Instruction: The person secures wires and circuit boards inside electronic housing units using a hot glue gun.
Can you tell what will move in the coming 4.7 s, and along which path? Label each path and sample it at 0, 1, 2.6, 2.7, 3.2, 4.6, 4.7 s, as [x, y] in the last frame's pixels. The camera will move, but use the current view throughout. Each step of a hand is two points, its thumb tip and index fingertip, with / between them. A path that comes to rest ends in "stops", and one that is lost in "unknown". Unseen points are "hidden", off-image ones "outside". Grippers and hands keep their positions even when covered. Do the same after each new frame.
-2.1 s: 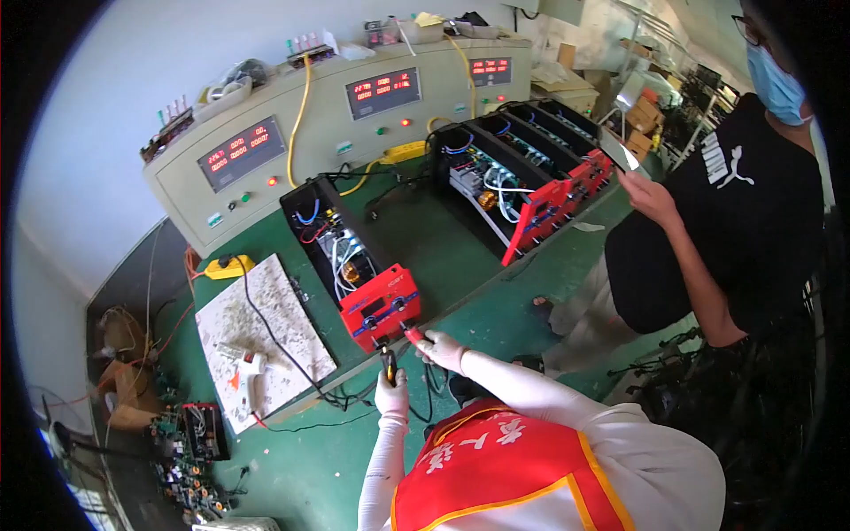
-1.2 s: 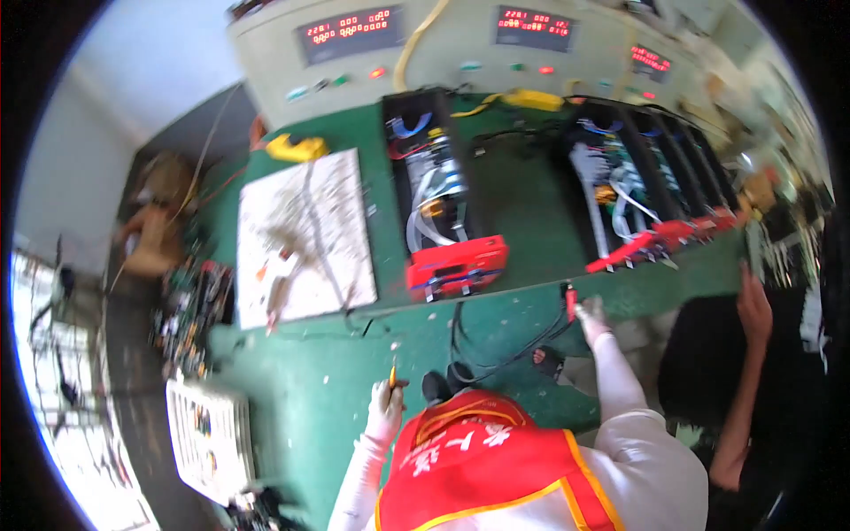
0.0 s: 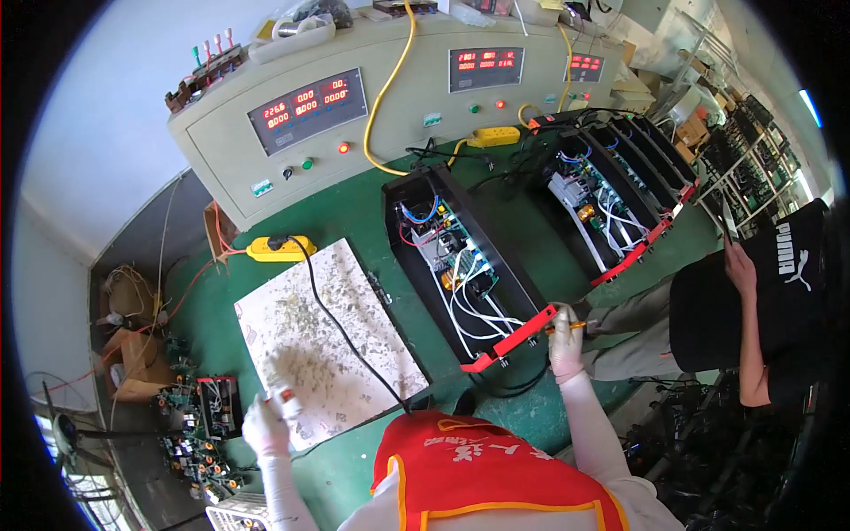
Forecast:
white hot glue gun: [280, 392] [434, 297] [448, 317] [446, 318] [445, 313] [456, 336] [457, 336]
black housing unit with red front panel: [461, 269] [478, 294] stops
small yellow screwdriver: [576, 325] [587, 342] stops
left hand: [274, 409]/[262, 401] [446, 335]/[451, 344] [453, 354]/[452, 344] [449, 353]/[448, 344] [445, 347]/[443, 337] [454, 371]/[449, 356] [452, 371]/[447, 356]
right hand: [565, 310]/[548, 308] [571, 332]/[563, 334] [568, 334]/[563, 346] stops

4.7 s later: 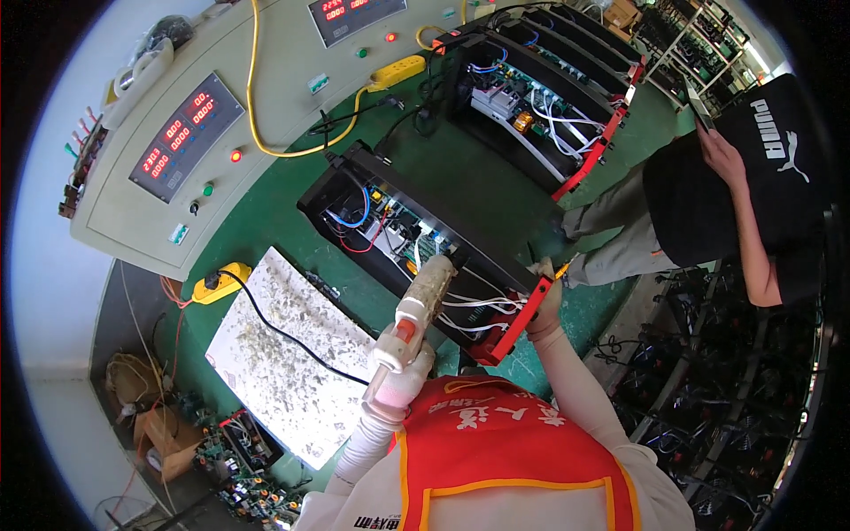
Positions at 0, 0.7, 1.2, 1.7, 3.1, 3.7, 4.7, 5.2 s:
white hot glue gun: [414, 312] [409, 331] [420, 345] [413, 309] [295, 356] [364, 356] [449, 318] [436, 345]
small yellow screwdriver: [563, 269] [571, 265] [573, 264] [414, 517] [416, 421] [559, 357] [553, 385] [548, 386]
left hand: [424, 348]/[414, 334] [423, 361]/[420, 353] [429, 365]/[430, 349] [449, 360]/[428, 338] [396, 417]/[375, 367] [382, 418]/[393, 379] [427, 371]/[440, 367] [412, 393]/[428, 385]
right hand: [543, 260]/[533, 275] [552, 257]/[537, 272] [560, 260]/[540, 276] [402, 460]/[384, 452] [423, 431]/[410, 404] [537, 354]/[530, 336] [528, 372]/[539, 342] [521, 372]/[539, 342]

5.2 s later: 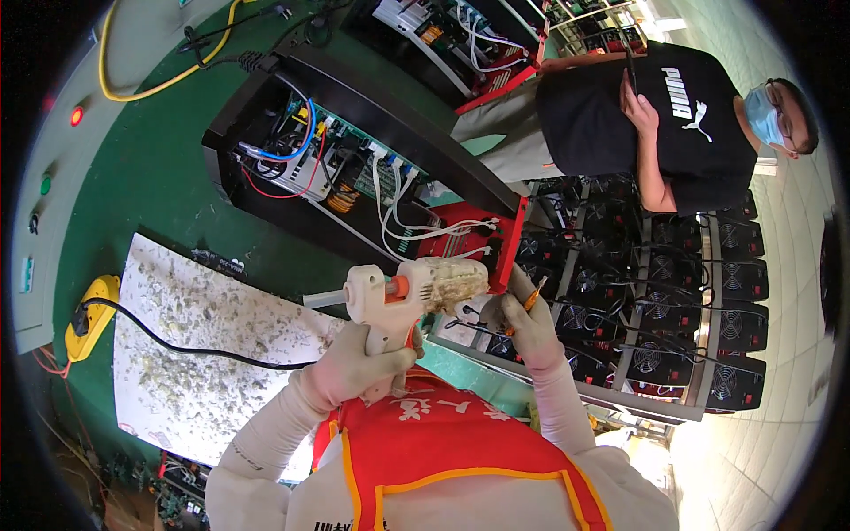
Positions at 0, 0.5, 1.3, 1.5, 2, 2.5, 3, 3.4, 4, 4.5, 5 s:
white hot glue gun: [409, 292] [401, 280] [404, 290] [405, 288] [417, 273] [417, 277] [406, 305] [404, 304] [398, 308] [396, 306] [403, 298]
left hand: [409, 357]/[415, 340] [405, 349]/[409, 326] [410, 359]/[413, 333] [411, 355]/[414, 328] [426, 344]/[426, 319] [423, 346]/[424, 318] [411, 367]/[415, 345] [409, 363]/[415, 342] [405, 363]/[410, 343] [404, 362]/[406, 344] [416, 357]/[417, 339]

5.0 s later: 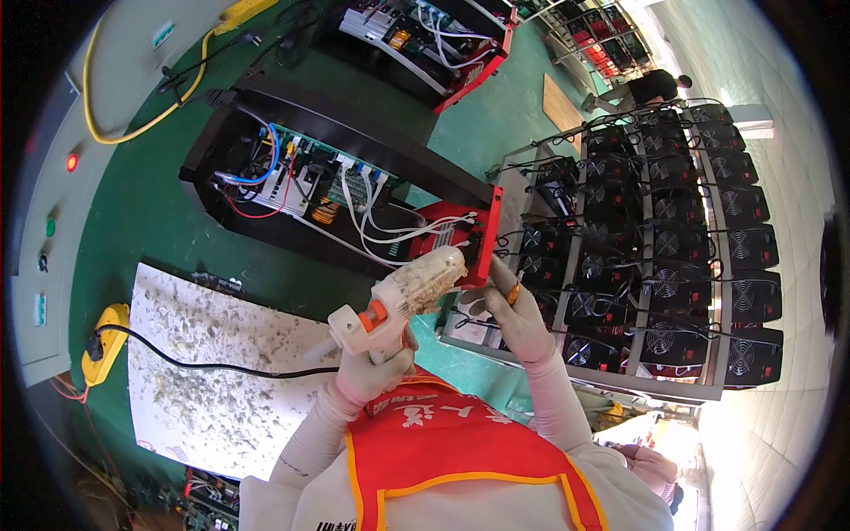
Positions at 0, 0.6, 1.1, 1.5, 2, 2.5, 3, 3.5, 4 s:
white hot glue gun: [393, 300] [396, 306] [392, 303] [393, 307] [391, 313] [388, 308] [380, 308] [361, 295] [213, 446]
black housing unit with red front panel: [341, 189] [349, 185] [349, 184] [341, 185] [333, 182] [336, 183] [339, 187] [360, 187] [336, 198]
small yellow screwdriver: [513, 295] [511, 295] [510, 295] [511, 294] [517, 292] [517, 292] [516, 292] [509, 289] [457, 215]
left hand: [410, 357]/[410, 339] [410, 362]/[411, 343] [407, 357]/[406, 341] [405, 359]/[406, 347] [402, 366]/[403, 349] [397, 361]/[401, 352] [392, 365]/[396, 351] [386, 356]/[392, 336] [258, 473]/[236, 416]
right hand: [490, 290]/[482, 253] [489, 290]/[481, 254] [490, 290]/[481, 252] [488, 291]/[481, 253] [493, 290]/[486, 254] [493, 290]/[485, 253] [493, 290]/[485, 253] [491, 288]/[480, 247] [447, 212]/[434, 193]

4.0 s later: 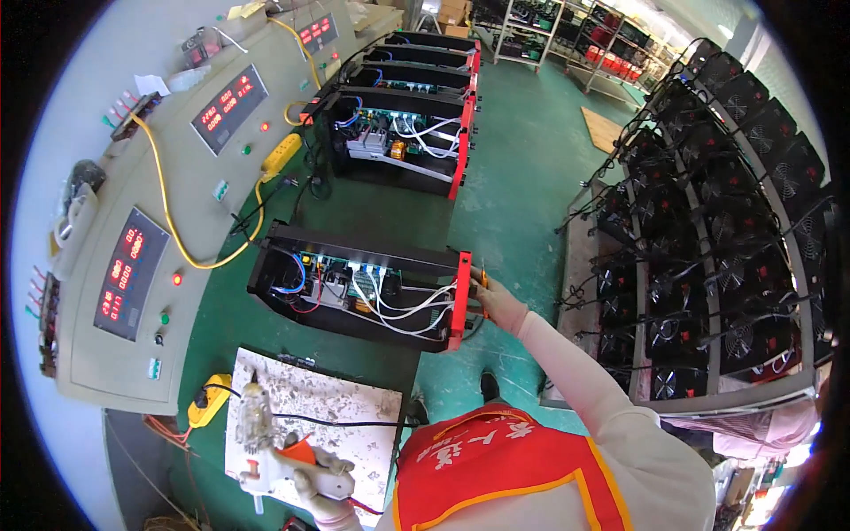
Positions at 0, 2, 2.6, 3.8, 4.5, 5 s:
white hot glue gun: [264, 449] outside [466, 292] [412, 111] [382, 142] [377, 151]
black housing unit with red front panel: [361, 288] [308, 305] [318, 292] stops
small yellow screwdriver: [483, 280] [402, 277] [506, 185] [469, 120] [491, 78] [490, 102]
left hand: [290, 471]/[290, 437] [442, 520]/[419, 493] [515, 292]/[480, 281] [432, 109]/[409, 112] [423, 140]/[399, 143] [411, 159]/[402, 161]
right hand: [470, 280]/[461, 266] [386, 273]/[386, 300] [494, 193]/[490, 194] [468, 135]/[449, 110] [472, 79]/[460, 85] [473, 100]/[465, 99]

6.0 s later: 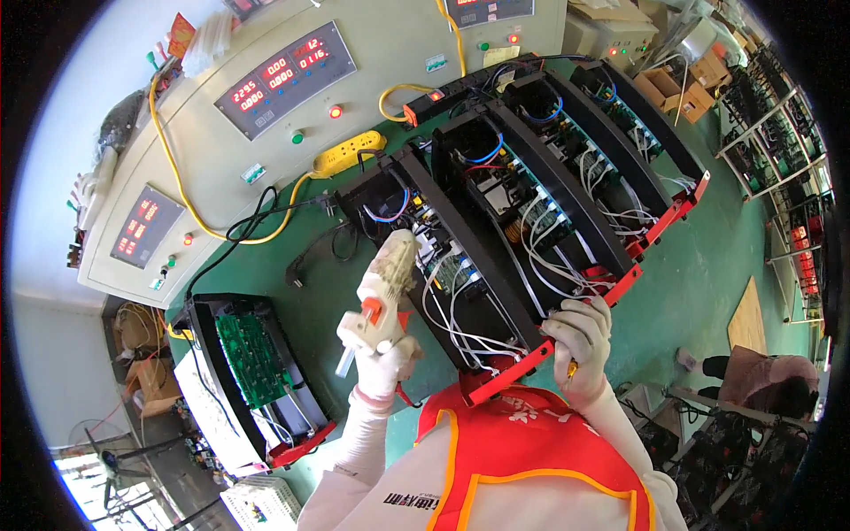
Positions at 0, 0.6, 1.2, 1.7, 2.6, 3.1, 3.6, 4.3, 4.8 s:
white hot glue gun: [380, 295] [409, 320] [407, 311] [405, 308] [398, 332] [411, 323] [406, 326] [404, 334] [415, 334]
left hand: [404, 341]/[395, 312] [424, 369]/[424, 342] [423, 359]/[421, 334] [423, 356]/[421, 332] [416, 382]/[415, 350] [428, 372]/[425, 344] [424, 371]/[420, 345] [418, 382]/[419, 356] [426, 380]/[429, 358]

